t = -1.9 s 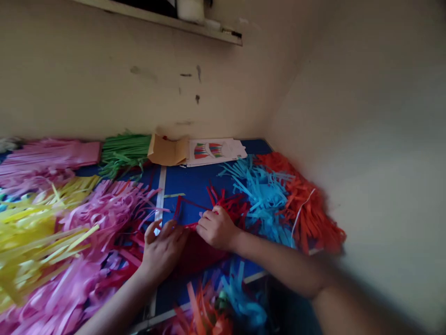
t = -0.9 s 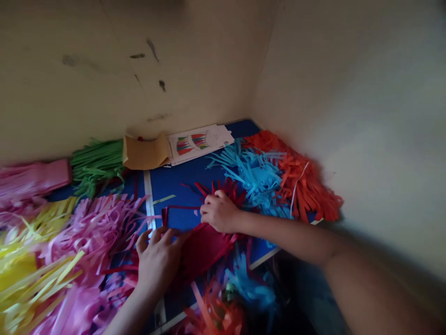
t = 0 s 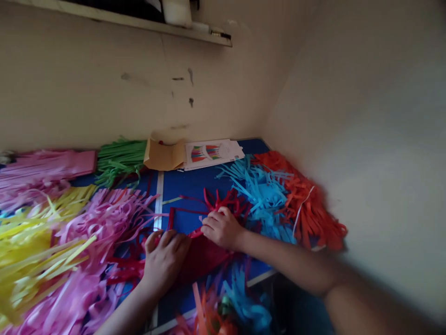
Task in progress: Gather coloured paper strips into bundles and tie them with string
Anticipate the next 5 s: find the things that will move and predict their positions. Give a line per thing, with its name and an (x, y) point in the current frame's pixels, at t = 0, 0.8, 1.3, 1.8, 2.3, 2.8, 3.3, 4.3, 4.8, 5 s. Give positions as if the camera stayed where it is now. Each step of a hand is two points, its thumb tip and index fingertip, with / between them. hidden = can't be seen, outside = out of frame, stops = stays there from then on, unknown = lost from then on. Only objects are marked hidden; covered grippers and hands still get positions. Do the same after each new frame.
red paper tassel: (196, 234) (201, 234) (202, 230) (202, 229) (203, 255) (207, 328) (220, 331) (215, 321) (209, 328) (207, 330)
left hand: (183, 242)/(191, 240) (188, 239)/(187, 244) (193, 237)/(197, 242) (197, 232)/(197, 239) unknown
right hand: (203, 228)/(204, 230) (212, 230)/(215, 230) (208, 227)/(211, 229) (204, 226)/(207, 229) (188, 251)/(186, 231) (213, 284)/(204, 278) (208, 326)/(213, 300) (205, 286)/(211, 276) (245, 200)/(243, 199) (247, 195)/(244, 195)

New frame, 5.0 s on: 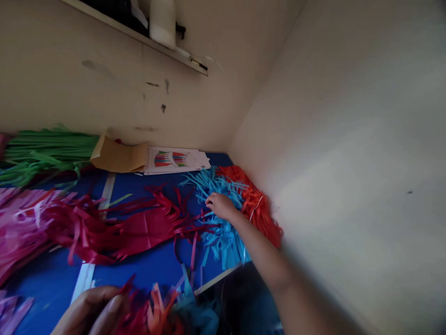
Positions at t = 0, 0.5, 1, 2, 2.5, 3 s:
right hand: (209, 204)/(206, 204) (165, 294)/(166, 284) (165, 301)/(173, 293) (164, 315)/(164, 314) (167, 311)/(164, 314) (166, 311)/(170, 310)

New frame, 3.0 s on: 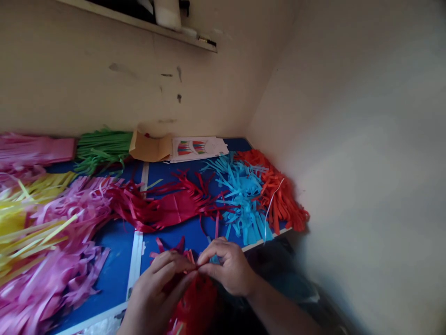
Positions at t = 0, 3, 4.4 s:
red fringed paper stack: (171, 207) (171, 207) (160, 214)
red paper tassel: (193, 293) (187, 301) hidden
left hand: (196, 271)/(196, 270) (182, 265)/(175, 264) unknown
right hand: (194, 266)/(198, 266) (187, 268)/(187, 273) (179, 226)/(172, 217)

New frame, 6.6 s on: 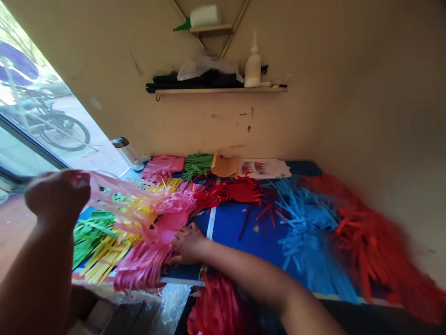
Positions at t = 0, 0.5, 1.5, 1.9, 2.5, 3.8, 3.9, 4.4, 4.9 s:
pink fringed paper tassel: (136, 205) (187, 213) (235, 233) (233, 228) (240, 233) (237, 234) (237, 234) (240, 231) (239, 227)
left hand: (95, 172)/(90, 170) (188, 229)/(190, 227) (216, 238)/(226, 231) (181, 228)/(185, 214) (224, 247)/(236, 243) unknown
right hand: (166, 263)/(175, 245) (205, 211)/(195, 219) (248, 246)/(241, 239) (256, 240)/(249, 236) (256, 251)/(248, 243) (243, 226)/(249, 230) (244, 226)/(249, 230) (252, 242)/(246, 235) (250, 231)/(250, 230)

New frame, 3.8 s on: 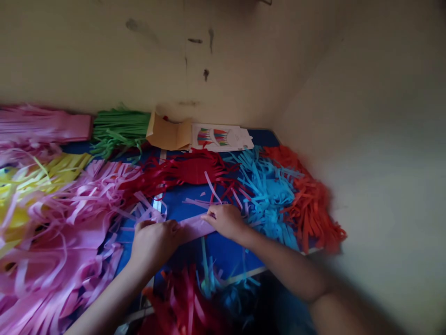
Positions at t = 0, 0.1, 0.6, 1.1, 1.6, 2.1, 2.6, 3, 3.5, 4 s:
pink fringed paper tassel: (193, 228) (193, 229) (197, 226) (195, 220) (194, 222) (195, 222) (194, 221) (199, 220) (199, 219) (194, 219)
right hand: (201, 216)/(208, 218) (202, 216)/(209, 218) (212, 235)/(205, 228) (210, 221)/(209, 219) (208, 212)/(213, 214) (206, 221)/(209, 221) (205, 219)/(206, 221) (217, 212)/(220, 212) (212, 216)/(212, 216) (201, 217)/(203, 218)

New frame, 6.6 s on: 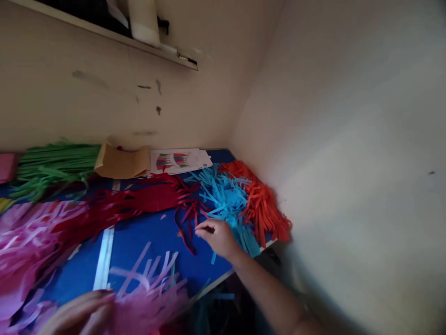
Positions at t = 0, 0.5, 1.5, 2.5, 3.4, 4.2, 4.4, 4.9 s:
pink fringed paper tassel: hidden hidden (153, 304) (160, 301) (155, 327) (165, 309) (161, 309) (179, 309)
white string: hidden hidden hidden hidden hidden (255, 258) (281, 258) (231, 296)
right hand: (194, 234)/(192, 232) (199, 236)/(196, 234) (179, 286)/(177, 287) (187, 295)/(189, 298) (236, 318)/(235, 321) (299, 222)/(295, 219) (375, 186)/(398, 177) (253, 275)/(247, 278)

